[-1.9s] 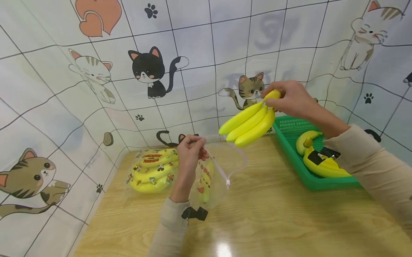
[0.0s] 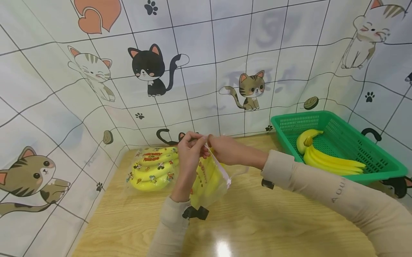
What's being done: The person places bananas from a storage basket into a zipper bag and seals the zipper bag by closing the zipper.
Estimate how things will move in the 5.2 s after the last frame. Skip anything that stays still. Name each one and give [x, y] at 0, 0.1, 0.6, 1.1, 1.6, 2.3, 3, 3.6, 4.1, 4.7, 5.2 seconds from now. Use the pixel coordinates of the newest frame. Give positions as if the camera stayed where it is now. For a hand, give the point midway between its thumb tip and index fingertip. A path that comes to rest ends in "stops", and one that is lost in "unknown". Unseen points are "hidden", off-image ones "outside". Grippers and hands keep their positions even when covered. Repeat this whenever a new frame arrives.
banana bunch with brown stem: [330, 161] [330, 161] [330, 161] [330, 161] [330, 161] [330, 161] [330, 161] [322, 160] [326, 158] [324, 139] [310, 126]

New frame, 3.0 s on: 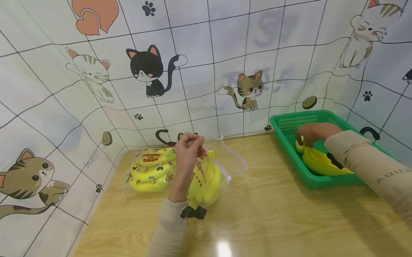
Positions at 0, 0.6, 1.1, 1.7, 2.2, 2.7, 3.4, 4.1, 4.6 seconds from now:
banana bunch with yellow stem: [207, 180] [206, 180] [206, 180] [207, 181] [207, 181] [207, 181] [207, 182] [201, 187] hidden
banana bunch with brown stem: [322, 161] [317, 160] [320, 157] [318, 139] [304, 125] [264, 125] [234, 138] [216, 156] [212, 164]
right hand: [307, 146] [309, 143] [310, 136] [312, 116] [305, 101] [276, 101] [249, 118] [231, 137] [223, 142]

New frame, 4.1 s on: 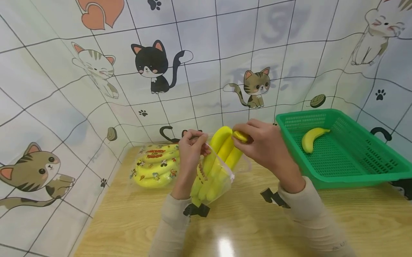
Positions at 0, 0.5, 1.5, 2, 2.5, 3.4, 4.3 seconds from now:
banana bunch with brown stem: [221, 156] [217, 165] [214, 176] [212, 176] [211, 177] stops
right hand: [237, 136] [228, 141] [222, 151] [221, 150] [219, 150] [221, 151] [225, 152]

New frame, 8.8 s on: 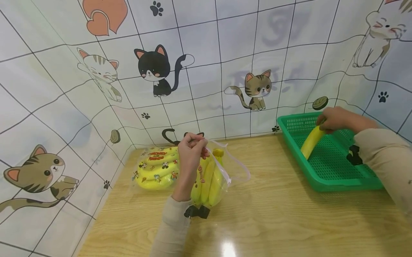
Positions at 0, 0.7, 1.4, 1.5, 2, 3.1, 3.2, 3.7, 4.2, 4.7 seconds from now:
single yellow banana: [312, 141] [309, 135] [305, 117] [299, 115] [271, 119] [224, 150] [222, 153] [214, 166] [212, 174] [211, 179]
right hand: [323, 127] [319, 120] [318, 98] [311, 96] [283, 100] [243, 139] [240, 142] [228, 147] [221, 151] [216, 152]

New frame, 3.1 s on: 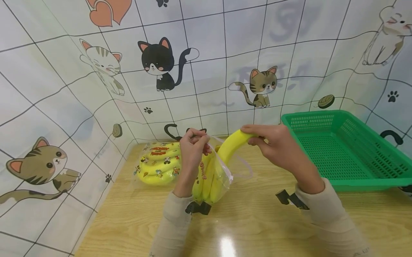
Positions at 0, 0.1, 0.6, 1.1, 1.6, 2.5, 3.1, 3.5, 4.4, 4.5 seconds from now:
clear zipper bag with pink zip: [216, 171] [215, 171] [215, 171] [214, 171] [211, 172] [213, 171] [214, 168] [213, 163] [232, 151] [233, 150]
single yellow banana: [229, 147] [225, 151] [217, 163] [215, 171] [214, 176] [215, 176] hidden hidden hidden hidden
left hand: [210, 135] [210, 135] [210, 136] [212, 136] [212, 136] [212, 136] [203, 131] [195, 129] [210, 140] [211, 140]
right hand: [248, 137] [245, 139] [232, 144] [225, 148] [219, 149] [222, 153] [233, 186] [232, 163] [259, 129] [261, 129]

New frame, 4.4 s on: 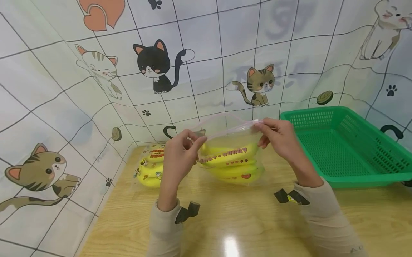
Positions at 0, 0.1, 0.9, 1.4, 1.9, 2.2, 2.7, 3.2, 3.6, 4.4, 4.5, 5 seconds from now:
clear zipper bag with pink zip: [230, 151] [230, 150] [229, 152] [229, 152] [231, 153] [233, 154] [235, 156] [236, 155] [236, 156] stops
left hand: [207, 140] [208, 140] [256, 125] [268, 125] [261, 125] [252, 125] [253, 125] [245, 125] [246, 128] [237, 129] [236, 129] [231, 134]
right hand: [257, 128] [258, 128] [262, 127] [265, 127] [265, 126] [268, 127] [264, 126] [265, 126] [264, 129] [267, 129] [266, 129] [263, 133]

